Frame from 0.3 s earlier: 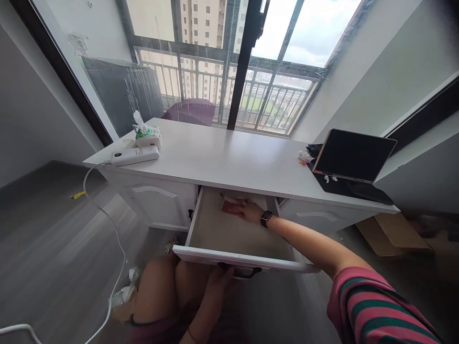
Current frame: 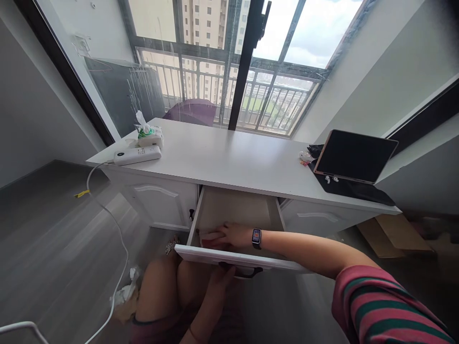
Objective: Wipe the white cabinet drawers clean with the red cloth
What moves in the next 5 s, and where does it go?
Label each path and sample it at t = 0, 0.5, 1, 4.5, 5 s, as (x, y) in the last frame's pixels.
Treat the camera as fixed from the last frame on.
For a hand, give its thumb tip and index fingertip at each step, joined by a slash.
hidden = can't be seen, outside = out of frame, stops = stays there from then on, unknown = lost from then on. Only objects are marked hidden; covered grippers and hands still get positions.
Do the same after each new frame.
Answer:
red cloth: (212, 238) (216, 239) (221, 239) hidden (271, 304)
white drawer with black handle: (240, 261) (233, 260) (241, 265) hidden (243, 204)

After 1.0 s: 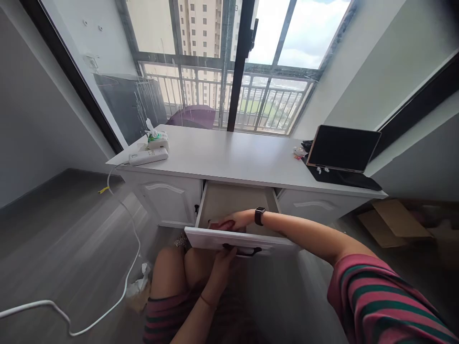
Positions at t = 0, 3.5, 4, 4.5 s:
red cloth: (224, 226) hidden (270, 280) (283, 293)
white drawer with black handle: (242, 245) hidden (242, 195) (241, 196)

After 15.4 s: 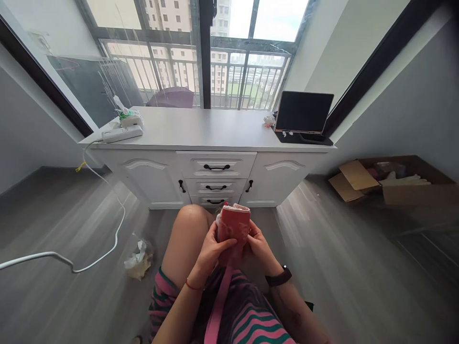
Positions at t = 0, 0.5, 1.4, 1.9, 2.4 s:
red cloth: (234, 232) (244, 230) (236, 219) (235, 211) (233, 204)
left hand: (236, 239)/(229, 221) (242, 227)/(239, 215) (238, 224)/(235, 209) unknown
right hand: (239, 231)/(238, 219) (252, 225)/(249, 217) (236, 234)/(235, 222) unknown

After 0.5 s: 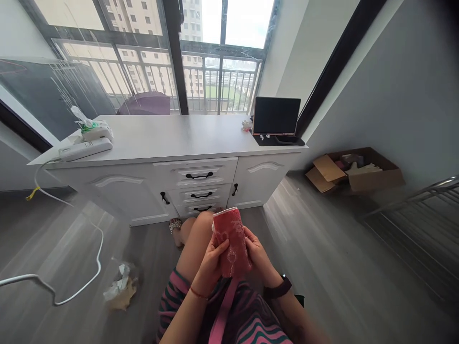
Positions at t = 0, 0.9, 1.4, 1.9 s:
red cloth: (231, 242) (222, 231) (221, 222) (219, 214)
right hand: (238, 235)/(235, 226) (223, 247)/(221, 234) unknown

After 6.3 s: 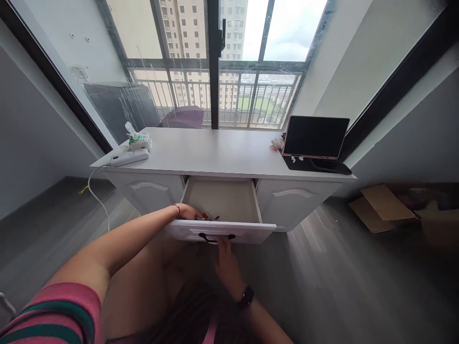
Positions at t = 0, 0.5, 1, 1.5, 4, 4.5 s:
red cloth: (204, 217) (175, 199) (154, 293) (171, 247) hidden (250, 234)
white drawer with black handle: (217, 233) (218, 233) (217, 213) stops
left hand: (194, 226)/(201, 226) (160, 211)/(166, 202) (139, 305)/(140, 297) (174, 251)/(169, 243) unknown
right hand: (216, 254)/(215, 238) (216, 244)/(213, 239) (217, 221)/(214, 220) stops

